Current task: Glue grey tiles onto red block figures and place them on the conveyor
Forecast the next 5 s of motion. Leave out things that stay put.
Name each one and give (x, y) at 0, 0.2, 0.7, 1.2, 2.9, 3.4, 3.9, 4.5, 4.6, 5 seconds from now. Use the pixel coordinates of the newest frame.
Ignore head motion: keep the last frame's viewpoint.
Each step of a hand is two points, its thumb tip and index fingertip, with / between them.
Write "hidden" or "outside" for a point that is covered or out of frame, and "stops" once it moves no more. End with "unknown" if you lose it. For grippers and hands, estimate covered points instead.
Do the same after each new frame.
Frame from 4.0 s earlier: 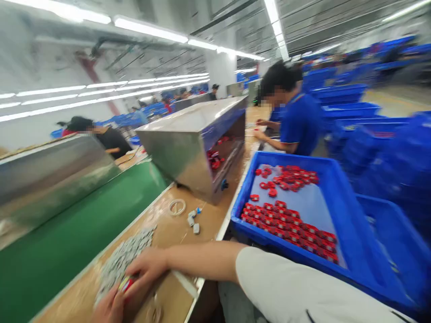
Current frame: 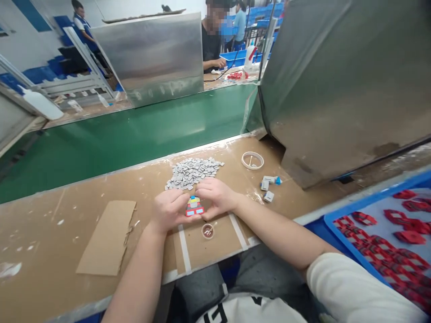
red block figure with yellow and blue top: (194, 206) (191, 196) (187, 135) (194, 116) stops
red block figure with pale blue patches: hidden hidden hidden hidden hidden hidden outside (192, 182) (189, 190) (184, 189)
left hand: (200, 212)/(188, 202) (194, 201)/(186, 189) (185, 183)/(182, 176) (189, 186)/(188, 194) unknown
right hand: (196, 214)/(198, 202) (195, 207)/(188, 195) (177, 140)/(179, 138) (181, 125)/(184, 118) unknown

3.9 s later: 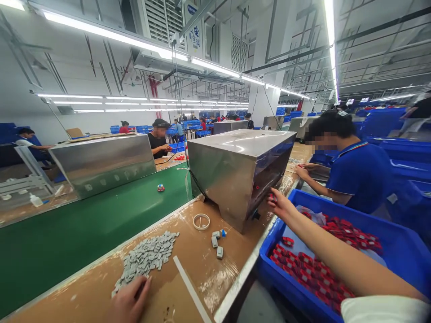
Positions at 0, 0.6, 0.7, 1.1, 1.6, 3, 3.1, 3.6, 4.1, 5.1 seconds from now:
red block figure with pale blue patches: (273, 198) (147, 269) (144, 281) (139, 282) (129, 282) (139, 279) (138, 277) (136, 279) (148, 281) (149, 296)
thin glue swab: outside outside outside outside outside outside outside (172, 322) (172, 301) (161, 282)
left hand: (148, 281)/(146, 291) (132, 276)/(152, 265) (136, 274)/(150, 266) (151, 277)/(140, 272) (125, 268)/(138, 274) (139, 269)/(145, 266) (137, 268)/(145, 267) (137, 266)/(145, 267) (151, 270)/(153, 279) (153, 269)/(149, 286)
right hand: (267, 182)/(266, 189) (145, 282)/(139, 270) (142, 288)/(133, 277) (163, 287)/(175, 284) outside/(183, 318) outside/(182, 311) (168, 322)/(182, 310) (164, 317)/(182, 302) (166, 292)/(181, 289) (164, 276)/(176, 280)

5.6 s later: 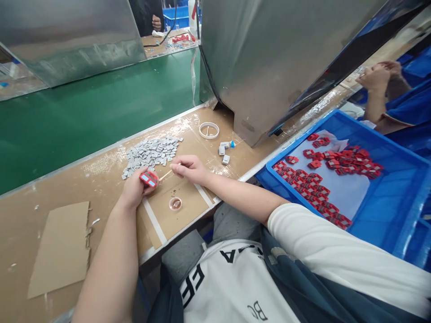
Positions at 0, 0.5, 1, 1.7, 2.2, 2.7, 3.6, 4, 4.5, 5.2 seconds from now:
red block figure with pale blue patches: (149, 179) (98, 182) (92, 189) (99, 185) (98, 190) (95, 193) (112, 188) (136, 179) (144, 179) (149, 180)
thin glue swab: (166, 174) (178, 194) (180, 197) (178, 202) stops
small grey tile: hidden hidden hidden hidden hidden hidden (155, 159) (152, 163) (150, 171) (149, 174)
left hand: (149, 165)/(153, 177) (99, 170)/(101, 178) (87, 177)/(98, 188) (87, 172)/(107, 180) (74, 175)/(101, 186) (69, 179)/(100, 191) (105, 173)/(121, 183) (130, 167)/(144, 179) (139, 161)/(154, 181) (141, 161)/(155, 184)
right hand: (171, 166)/(179, 174) (169, 192)/(186, 188) (170, 196)/(187, 188) (171, 212)/(187, 200) (165, 166)/(167, 165) (165, 165)/(168, 162) (152, 161)/(156, 158) (151, 166)/(152, 163) (149, 171)/(150, 169) (147, 174)/(152, 171)

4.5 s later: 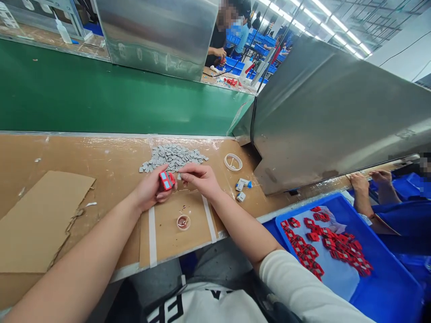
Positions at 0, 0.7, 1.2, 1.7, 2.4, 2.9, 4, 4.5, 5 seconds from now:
red block figure with pale blue patches: (167, 180) (170, 183) (170, 184) (170, 183) (170, 182) (170, 185) (168, 189) stops
small grey tile: (179, 177) (177, 180) (176, 181) (177, 180) (176, 180) (174, 182) (171, 188) (171, 190) (173, 192)
left hand: (170, 161)/(176, 187) (171, 162)/(174, 190) (173, 165)/(172, 188) (172, 166)/(169, 185) (171, 167)/(169, 183) (170, 170)/(170, 185) (168, 172)/(173, 190) (169, 175)/(171, 194) (172, 175)/(172, 194)
right hand: (181, 176)/(178, 174) (178, 179)/(179, 177) (178, 180)/(177, 182) (178, 178)/(177, 180) (178, 178)/(176, 181) (173, 181)/(177, 174) (174, 189)/(173, 190) stops

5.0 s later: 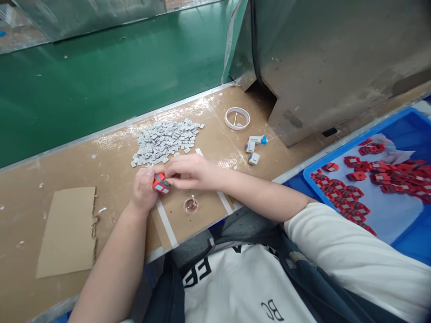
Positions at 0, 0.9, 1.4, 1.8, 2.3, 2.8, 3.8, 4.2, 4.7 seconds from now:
red block figure with pale blue patches: (162, 184) (172, 166) (174, 161) (173, 163) (172, 166) (171, 168) (170, 169) (176, 169) (179, 170)
thin glue swab: (192, 204) hidden hidden hidden hidden hidden (192, 201) (190, 204) (193, 192)
small grey tile: (165, 183) (173, 167) (171, 165) (172, 167) (171, 169) (170, 171) hidden hidden hidden
left hand: (154, 167)/(168, 184) (164, 161)/(167, 151) (165, 166)/(169, 153) (165, 170)/(172, 153) (165, 171)/(171, 156) (165, 172)/(172, 160) (184, 174)/(174, 161) (187, 177)/(183, 158) (190, 180)/(183, 162)
right hand: (165, 181)/(166, 183) (173, 166)/(158, 157) (171, 174)/(163, 152) (173, 174)/(164, 154) (171, 178)/(163, 158) (171, 179)/(161, 161) (188, 198)/(204, 198) (184, 208)/(201, 206) (189, 183)/(208, 184)

